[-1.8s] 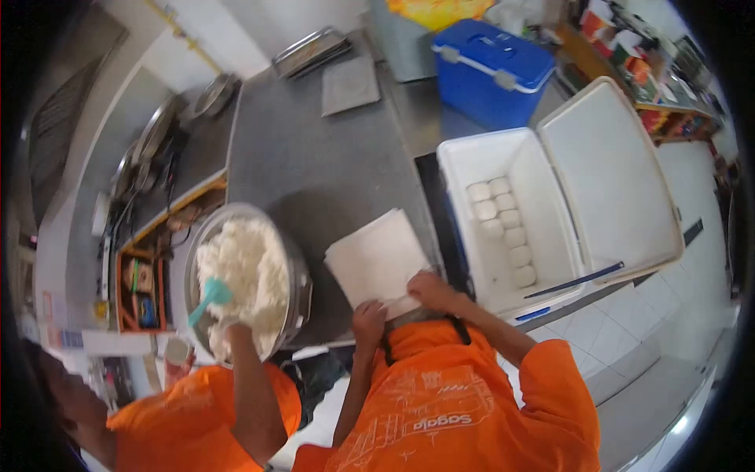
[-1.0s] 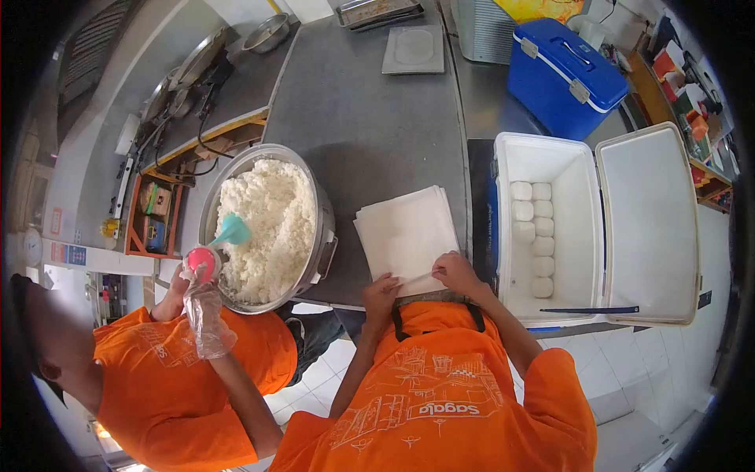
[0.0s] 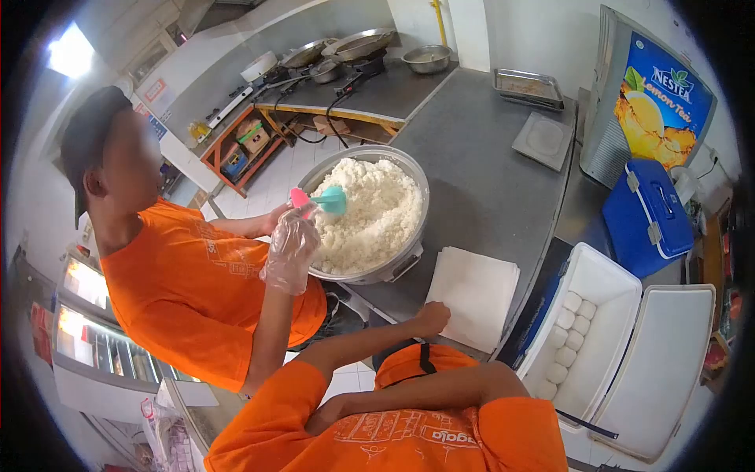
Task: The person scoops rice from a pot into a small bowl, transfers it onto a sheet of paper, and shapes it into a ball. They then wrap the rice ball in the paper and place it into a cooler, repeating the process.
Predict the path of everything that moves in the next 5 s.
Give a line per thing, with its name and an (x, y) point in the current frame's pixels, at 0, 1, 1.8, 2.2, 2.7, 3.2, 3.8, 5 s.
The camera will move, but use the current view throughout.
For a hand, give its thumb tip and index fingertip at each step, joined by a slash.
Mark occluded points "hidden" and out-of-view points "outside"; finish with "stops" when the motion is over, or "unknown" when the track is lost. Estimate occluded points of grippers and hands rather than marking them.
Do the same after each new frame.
left hand: (443, 322)/(441, 320) (444, 324)/(444, 321) (440, 324)/(441, 320) (439, 325)/(441, 321) (437, 327)/(438, 321) (463, 314)/(470, 311) (437, 300)/(432, 292) (460, 313)/(461, 298)
right hand: (308, 450)/(315, 453) (359, 398)/(351, 405) (478, 335)/(477, 328) (479, 334)/(479, 330) (484, 335)/(482, 334) (483, 338)/(483, 337) (512, 305)/(515, 308) (465, 314)/(468, 303)

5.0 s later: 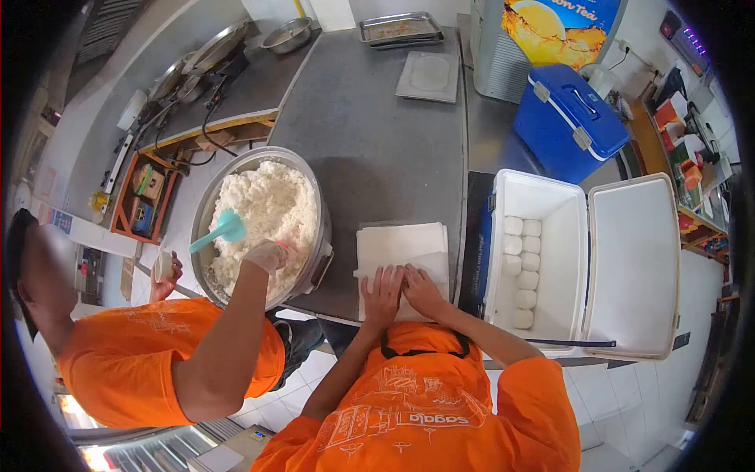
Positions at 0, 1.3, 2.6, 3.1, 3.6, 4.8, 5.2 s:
white paper rice-ball wrapper: (401, 274) (397, 280) (410, 269) (537, 263) (504, 288) stops
left hand: (399, 289)/(393, 275) (384, 276)/(382, 268) (403, 266)/(408, 255) (386, 325)/(391, 299) (387, 323)/(393, 307) (380, 305)/(379, 292) (381, 309)/(374, 293)
right hand: (405, 288)/(403, 276) (411, 271)/(407, 264) (405, 279)/(420, 244) (542, 260)/(536, 258) (498, 288)/(506, 289) (415, 296)/(418, 286) (413, 302)/(414, 300)

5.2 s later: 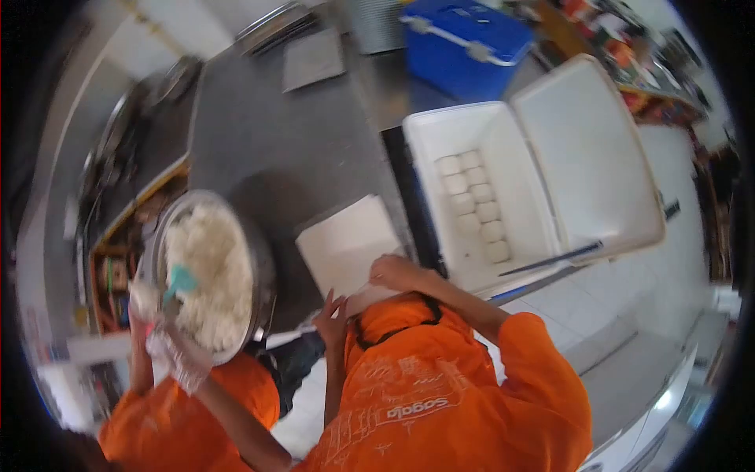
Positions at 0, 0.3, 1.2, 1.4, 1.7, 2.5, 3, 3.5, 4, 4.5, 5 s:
left hand: (346, 301)/(332, 288) (345, 301)/(333, 288) (350, 298)/(345, 293) (349, 298)/(344, 293) (349, 298)/(342, 291) (351, 304)/(348, 298) (350, 306)/(348, 300) (354, 306)/(352, 300) (353, 305)/(351, 302) (361, 269)/(365, 258) (324, 275)/(316, 274)
right hand: (372, 282)/(374, 279) (368, 280)/(370, 277) (369, 275)/(371, 277) (369, 283)/(371, 281) (367, 289)/(369, 284) (388, 274)/(390, 276) (388, 276)/(390, 274) (389, 276)/(394, 273) (391, 276)/(391, 275) (389, 275)/(390, 272) (383, 233)/(393, 231)

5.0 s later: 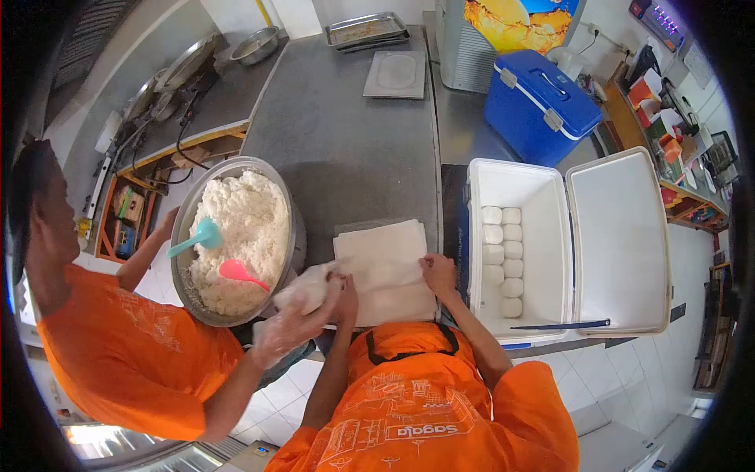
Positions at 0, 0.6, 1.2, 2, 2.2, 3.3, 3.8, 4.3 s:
white paper rice-ball wrapper: (383, 271) (383, 267) (379, 275) (380, 271) (381, 276) (384, 266) (390, 263) (449, 254)
left hand: (350, 279)/(342, 276) (398, 298)/(392, 273) (393, 297)/(383, 276) (363, 271)/(363, 262) (367, 285)/(366, 278) (370, 269)/(372, 255) (387, 263)/(386, 255) (410, 263)/(393, 237)
right hand: (420, 258)/(428, 259) (404, 235)/(407, 216) (385, 276)/(383, 272) (394, 256)/(392, 249) (400, 279)/(395, 270) (396, 262)/(394, 258) (388, 273)/(392, 240) (427, 266)/(441, 246)

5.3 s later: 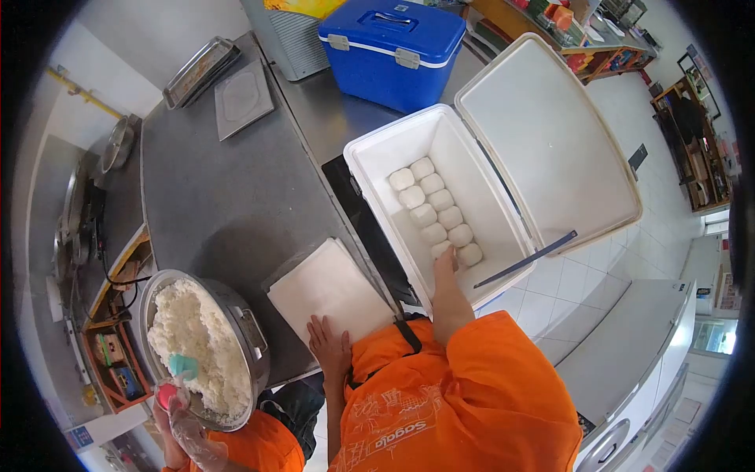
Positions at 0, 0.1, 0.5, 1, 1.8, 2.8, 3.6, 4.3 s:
left hand: (345, 332)/(324, 317) (346, 333)/(324, 318) (343, 334)/(323, 320) (347, 348)/(332, 335) (350, 345)/(327, 324) (337, 362)/(332, 355) (328, 332)/(326, 317) (331, 354)/(326, 350)
right hand: (430, 250)/(451, 250) (447, 239)/(449, 253) (452, 245)/(444, 256) (299, 283)/(299, 290) (283, 392)/(288, 387) outside (356, 332)/(353, 324) (352, 335)/(353, 329)

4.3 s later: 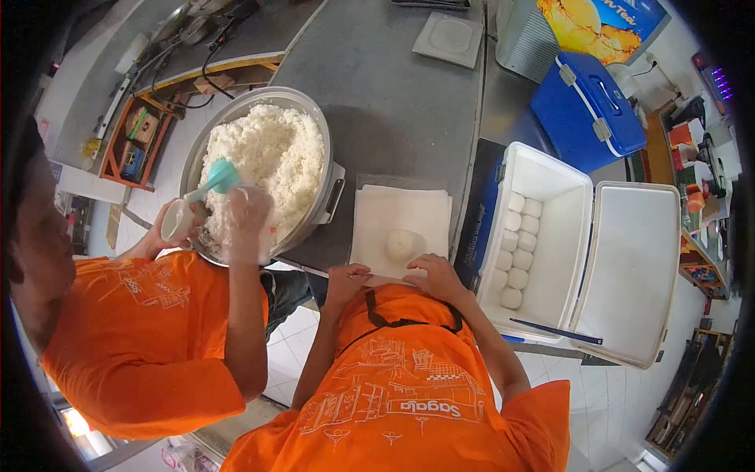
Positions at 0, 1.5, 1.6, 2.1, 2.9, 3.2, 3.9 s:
white paper rice-ball wrapper: (401, 232) (400, 233) (402, 233) (398, 232) (399, 245) stops
left hand: (369, 274)/(367, 268) (394, 280)/(405, 255) (395, 279)/(405, 255) (395, 285)/(404, 257) (395, 272)/(396, 252) (385, 257)/(379, 239) (382, 256)/(383, 239)
right hand: (412, 273)/(413, 269) (436, 232)/(448, 214) (437, 219)/(447, 200) (410, 202)/(410, 193) (408, 265)/(402, 246) (419, 259)/(419, 243) (425, 255)/(421, 242)

